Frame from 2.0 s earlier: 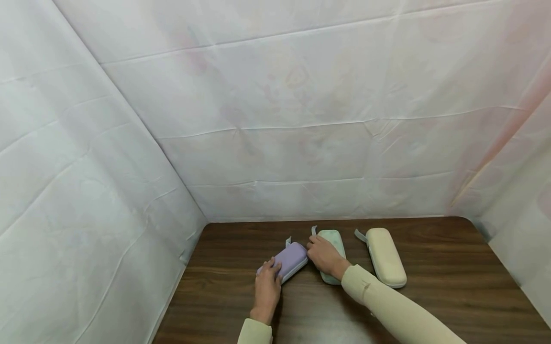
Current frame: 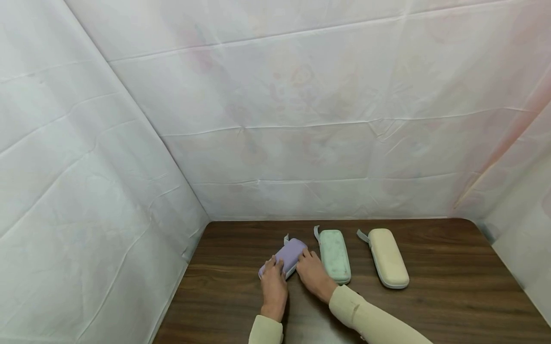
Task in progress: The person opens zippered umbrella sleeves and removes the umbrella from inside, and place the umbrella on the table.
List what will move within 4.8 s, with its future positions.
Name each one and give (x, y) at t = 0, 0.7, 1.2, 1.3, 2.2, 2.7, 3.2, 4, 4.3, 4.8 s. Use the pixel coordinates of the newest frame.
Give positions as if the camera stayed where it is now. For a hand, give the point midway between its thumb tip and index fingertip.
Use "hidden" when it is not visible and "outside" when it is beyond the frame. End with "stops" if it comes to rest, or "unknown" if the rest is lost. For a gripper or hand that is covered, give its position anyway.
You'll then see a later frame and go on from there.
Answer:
right hand: (300, 269) (300, 273) (299, 272) (298, 271) (292, 278) (292, 279) (294, 284) (298, 282) stops

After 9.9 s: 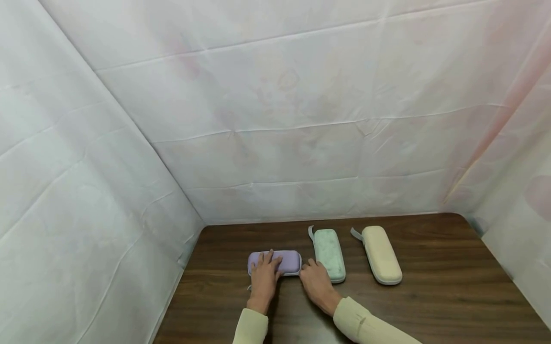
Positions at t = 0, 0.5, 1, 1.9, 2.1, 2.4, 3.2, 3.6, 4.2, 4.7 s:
left hand: (281, 267) (282, 266) (279, 266) (275, 266) (276, 265) (273, 267) (275, 265) (272, 266) (272, 269) (268, 273)
right hand: (305, 280) (302, 279) (302, 280) (295, 281) (293, 280) (294, 279) (291, 281) (292, 281) (284, 285) (280, 286)

